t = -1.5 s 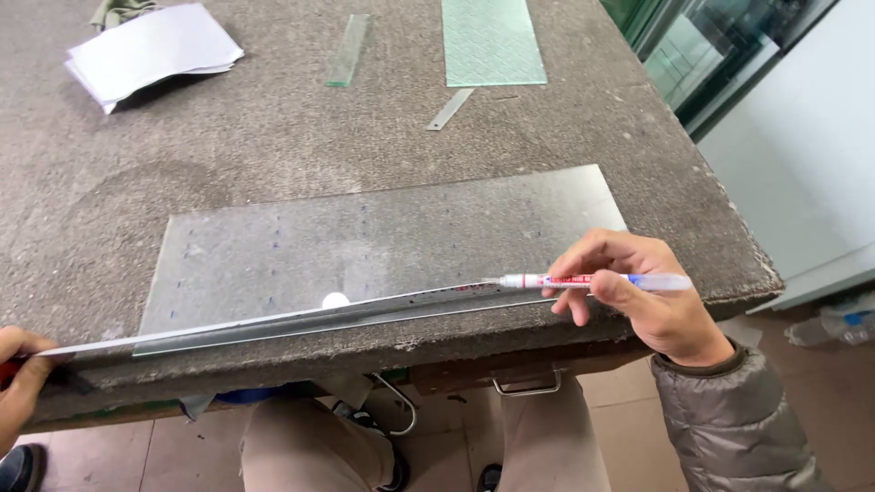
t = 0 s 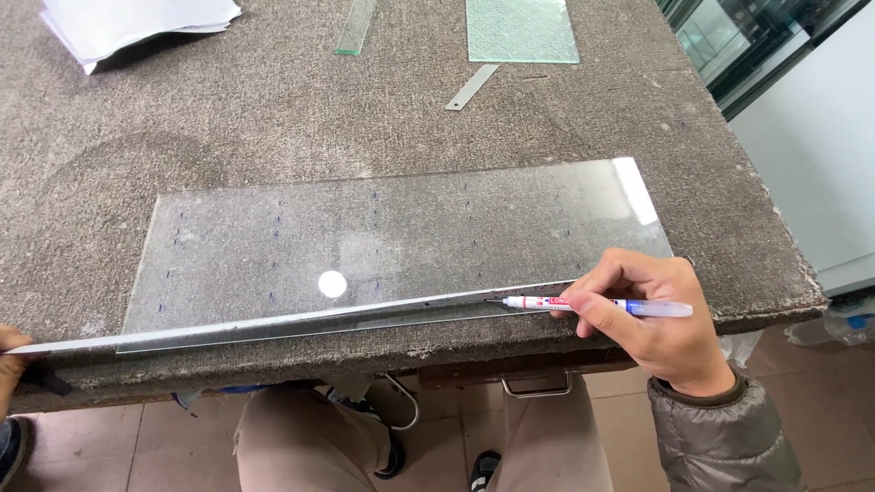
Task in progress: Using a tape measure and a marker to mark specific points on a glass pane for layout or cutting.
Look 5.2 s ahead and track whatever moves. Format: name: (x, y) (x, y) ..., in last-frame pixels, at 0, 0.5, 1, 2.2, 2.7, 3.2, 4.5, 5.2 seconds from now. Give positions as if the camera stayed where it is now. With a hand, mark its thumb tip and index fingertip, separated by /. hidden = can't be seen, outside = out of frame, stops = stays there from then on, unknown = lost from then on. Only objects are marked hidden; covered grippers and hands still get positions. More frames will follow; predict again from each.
white marker pen with red label: (596, 306) (593, 306) (597, 308) (492, 331) (488, 324) (487, 324) (432, 316) (385, 318)
tape measure with red case: hidden hidden (323, 313) (350, 304) (353, 313) (351, 314) (353, 295) (330, 301)
right hand: (570, 297)/(573, 307) (569, 298)/(571, 307) (570, 299)/(573, 310) (482, 330)/(477, 334) (480, 325)/(473, 326) (479, 322)/(473, 323) (430, 322)/(423, 315) (379, 314)/(374, 318)

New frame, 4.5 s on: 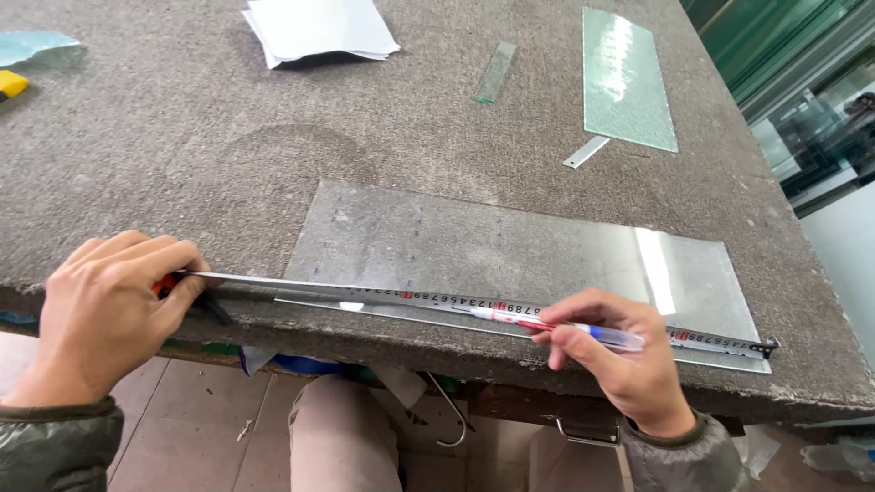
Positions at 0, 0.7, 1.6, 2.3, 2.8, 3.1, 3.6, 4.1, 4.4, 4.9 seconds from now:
white marker pen with red label: (554, 325) (504, 319) (504, 317) (505, 317) (464, 306) (408, 287) stops
tape measure with red case: (444, 299) (437, 297) (435, 293) (437, 293) (434, 286) (400, 279) (384, 275) stops
left hand: (197, 279)/(195, 279) (207, 271)/(193, 286) (204, 265)/(193, 281) (206, 265)/(195, 281) (215, 261)/(198, 272) (220, 257)/(199, 270) (224, 254)/(200, 266) (222, 251)/(199, 267) stops
right hand: (553, 329)/(543, 323) (501, 314)/(491, 317) (501, 312)/(492, 313) (504, 312)/(494, 315) (465, 299)/(454, 302) (403, 285)/(395, 288) stops

